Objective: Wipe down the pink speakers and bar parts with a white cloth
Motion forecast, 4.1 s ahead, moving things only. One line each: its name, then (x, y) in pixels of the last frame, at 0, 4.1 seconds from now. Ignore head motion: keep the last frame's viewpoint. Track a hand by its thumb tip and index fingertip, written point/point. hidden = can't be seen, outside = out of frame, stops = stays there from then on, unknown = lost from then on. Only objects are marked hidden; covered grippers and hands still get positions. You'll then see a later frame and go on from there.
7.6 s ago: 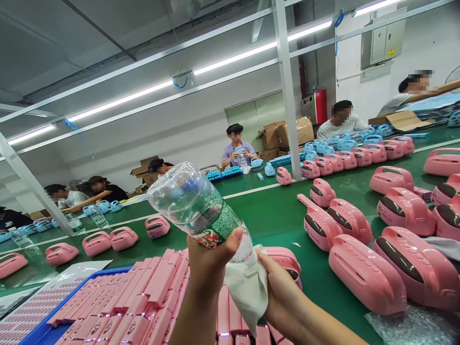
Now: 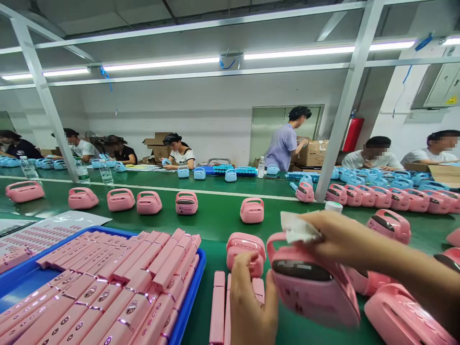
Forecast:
white cloth: (299, 229) (273, 206)
pink speaker: (252, 210) (255, 219)
left hand: (267, 271)/(260, 257) (252, 263)/(225, 248)
right hand: (306, 240)/(307, 247) (259, 199)/(264, 202)

